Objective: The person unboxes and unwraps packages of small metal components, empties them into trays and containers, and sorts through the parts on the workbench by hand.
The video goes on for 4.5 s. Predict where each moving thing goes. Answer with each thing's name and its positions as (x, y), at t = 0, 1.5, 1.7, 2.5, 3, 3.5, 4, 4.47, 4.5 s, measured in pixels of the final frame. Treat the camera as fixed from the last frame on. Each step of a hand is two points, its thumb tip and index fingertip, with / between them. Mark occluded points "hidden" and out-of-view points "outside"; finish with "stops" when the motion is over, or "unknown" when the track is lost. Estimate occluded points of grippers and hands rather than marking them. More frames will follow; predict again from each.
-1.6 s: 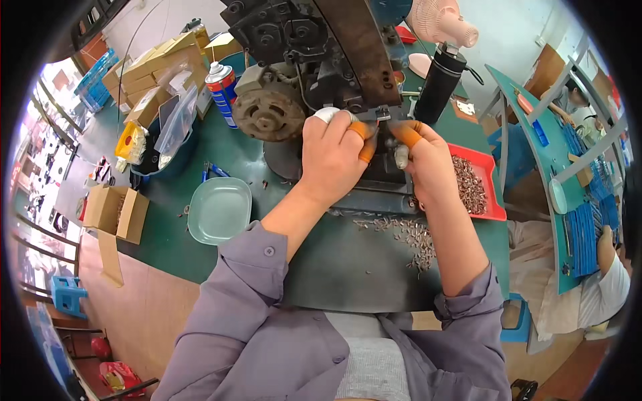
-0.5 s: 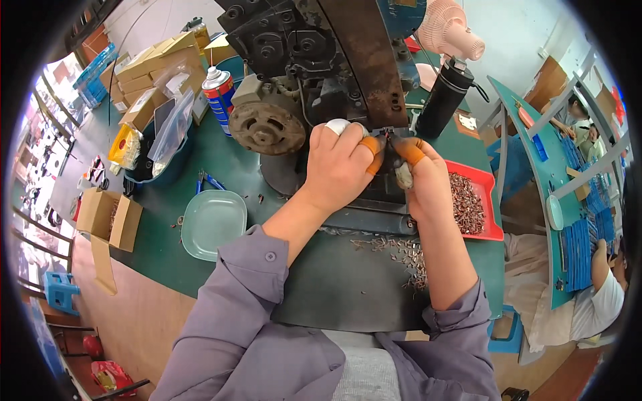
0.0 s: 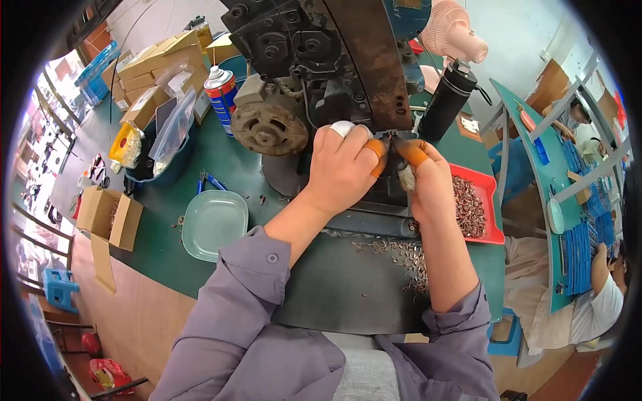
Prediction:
small cardboard box with white label: (143, 106) (143, 106) (143, 106) (145, 102) (150, 103) (121, 80) (162, 202) (325, 268) (322, 269)
left hand: (376, 157)/(375, 150) (387, 179)/(390, 161) (323, 226)/(325, 212) (144, 102)/(125, 97) (151, 117)/(133, 107) (122, 94)/(105, 82) (124, 230)/(142, 195) (298, 315)/(293, 235) (295, 314)/(296, 236)
right hand: (405, 144)/(400, 137) (426, 158)/(420, 153) (464, 181)/(468, 183) (418, 294)/(424, 283) (413, 295)/(425, 284) (416, 297)/(422, 288) (399, 298)/(402, 289) (378, 284)/(381, 267) (376, 286)/(381, 267)

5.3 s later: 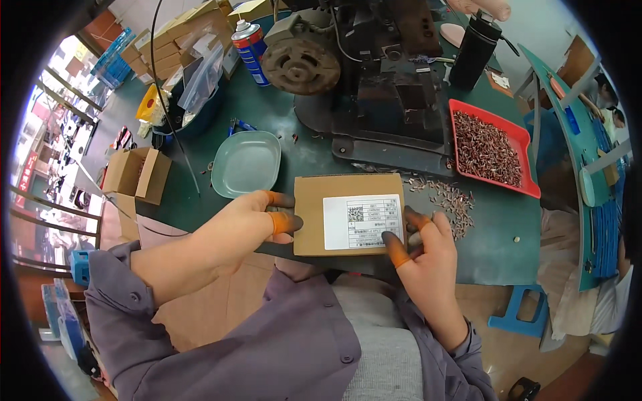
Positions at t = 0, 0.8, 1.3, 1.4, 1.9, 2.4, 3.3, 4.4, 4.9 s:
small cardboard box with white label: (349, 215) (369, 227) (365, 256) (359, 259) (344, 235) (343, 236) (288, 221) (148, 236) (229, 278)
clear bubble wrap pouch: hidden (349, 207) (349, 207) (349, 207) (349, 207) (349, 207) (380, 131) (333, 218) (308, 200)
labelled plastic packet of copper parts: hidden (349, 207) (349, 207) (349, 207) (349, 207) (349, 207) (362, 143) (335, 220) (312, 204)
left hand: (297, 217)/(294, 209) (262, 243)/(291, 250) (320, 287)/(326, 237) (319, 285)/(311, 231) (302, 281)/(284, 203) (296, 279)/(275, 212) (215, 137)/(233, 135) (122, 271)/(123, 263) (173, 239)/(174, 218)
right hand: (393, 239)/(408, 213) (395, 269)/(380, 255) (374, 260)/(363, 248) (346, 256)/(343, 243) (416, 236)/(431, 222) (418, 236)/(422, 225) (379, 135)/(381, 126) (359, 201)/(361, 185) (351, 283)/(333, 258)

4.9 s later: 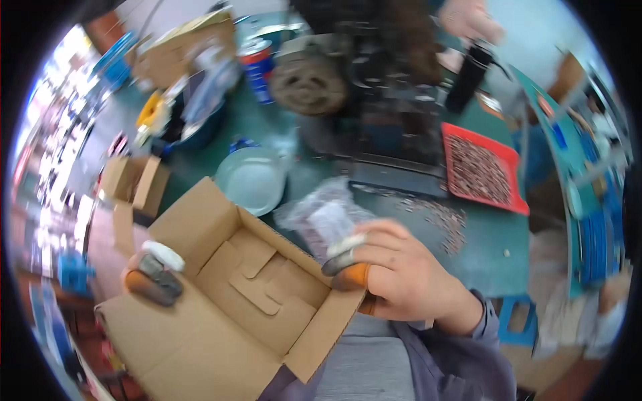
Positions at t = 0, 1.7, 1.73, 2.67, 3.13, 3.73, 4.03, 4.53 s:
small cardboard box with white label: (251, 291) (517, 245) stops
clear bubble wrap pouch: (323, 219) (359, 245) (357, 247) (253, 184) (266, 175) (261, 180) stops
labelled plastic packet of copper parts: (327, 223) (359, 249) (358, 250) (377, 211) stops
left hand: (183, 249)/(184, 228) (331, 281)/(336, 289) (322, 277)/(324, 287) (226, 164)/(219, 162) (246, 165)/(241, 158) (228, 157)/(214, 133) (240, 173)/(233, 154) (243, 177)/(224, 142)
right hand: (360, 298)/(346, 274) (376, 228)/(372, 207) (380, 234)/(379, 210) (383, 244)/(392, 230) (307, 287)/(305, 282) (303, 292)/(303, 287) (299, 298)/(299, 293) (437, 210)/(451, 200)

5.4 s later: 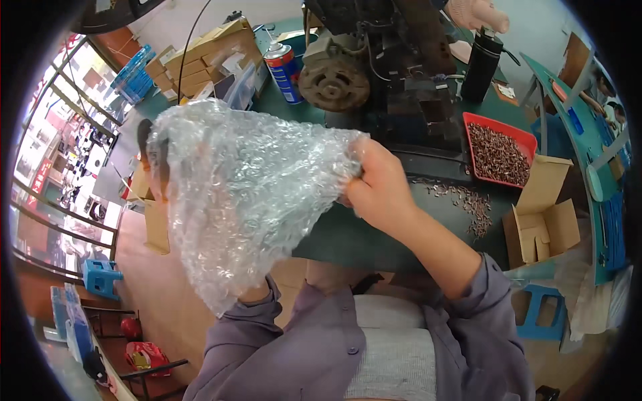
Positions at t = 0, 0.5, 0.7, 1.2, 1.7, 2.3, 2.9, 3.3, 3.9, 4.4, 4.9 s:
small cardboard box with white label: (540, 223) (540, 223) (540, 223) (540, 223) (543, 224) (393, 221) (400, 214) stops
clear bubble wrap pouch: (246, 185) (314, 175) (375, 190) (434, 222) (401, 229) (105, 287) (428, 147) (444, 155) (445, 158) (452, 168) (447, 165)
left hand: (178, 178)/(190, 144) (262, 140)/(251, 118) (326, 158)/(300, 125) (427, 229)/(421, 179) (334, 216)/(342, 226) (90, 292)/(48, 202) (372, 115)/(410, 109) (400, 127)/(442, 116) (382, 130)/(422, 111) (396, 138)/(428, 122) (390, 136)/(429, 120)
right hand: (334, 172)/(340, 158) (374, 227)/(353, 207) (408, 207)/(401, 181) (439, 226)/(443, 188) (499, 274)/(526, 238) (410, 291)/(401, 280) (473, 172)/(481, 163) (461, 170)/(468, 166) (501, 206)/(498, 198) (495, 209)/(496, 200) (494, 204)/(498, 197)

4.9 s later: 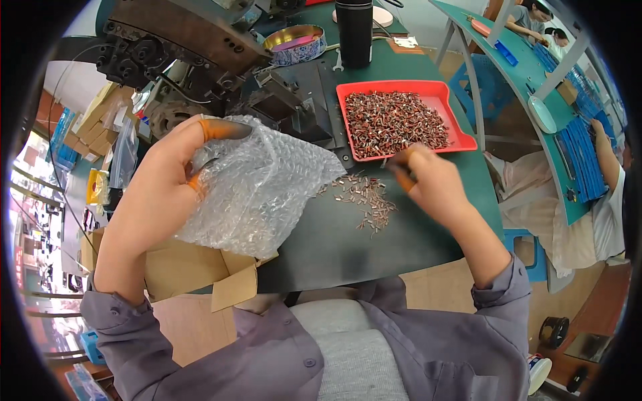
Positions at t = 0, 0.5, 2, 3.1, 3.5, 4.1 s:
clear bubble wrap pouch: (256, 187) (256, 188) (356, 97) (367, 92) (383, 79) (362, 96)
left hand: (200, 176)/(237, 136) (204, 179)/(241, 136) (340, 64)/(343, 50) (330, 57)/(349, 58) (361, 30)/(383, 10) (349, 72)/(369, 45)
right hand: (393, 179)/(397, 170) (379, 180)/(382, 174) (367, 140)/(377, 104) (405, 95)/(403, 86) (403, 27)/(408, 19) (402, 52)/(387, 49)

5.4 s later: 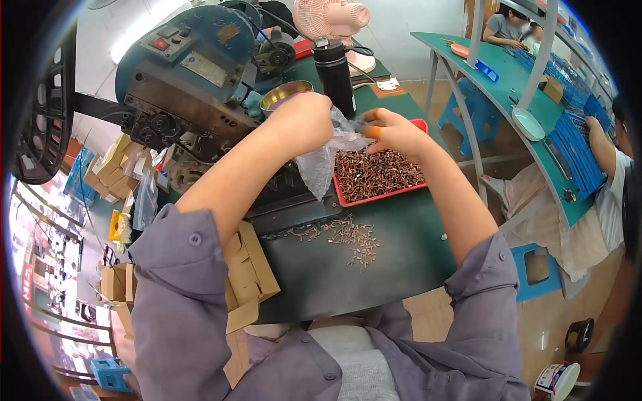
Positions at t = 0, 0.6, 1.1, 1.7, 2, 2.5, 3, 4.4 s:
clear bubble wrap pouch: (326, 152) (341, 163) (341, 166) (343, 165) (340, 163) (343, 165) (344, 167) (344, 159)
handful of small copper parts: hidden (383, 149) (371, 123) hidden hidden hidden hidden hidden
left hand: (321, 119)/(325, 117) (344, 140)/(346, 124) (351, 147)/(352, 123) (340, 142)/(342, 104) (332, 141)/(356, 136) (339, 137)/(347, 116) (352, 150)/(358, 118) (355, 114)/(354, 112)
right hand: (359, 135)/(356, 122) (379, 162)/(380, 140) (363, 106)/(363, 113) (372, 118)/(370, 124) (376, 192)/(392, 148) (377, 186)/(385, 152) (388, 139)/(388, 133) (361, 141)/(365, 130)

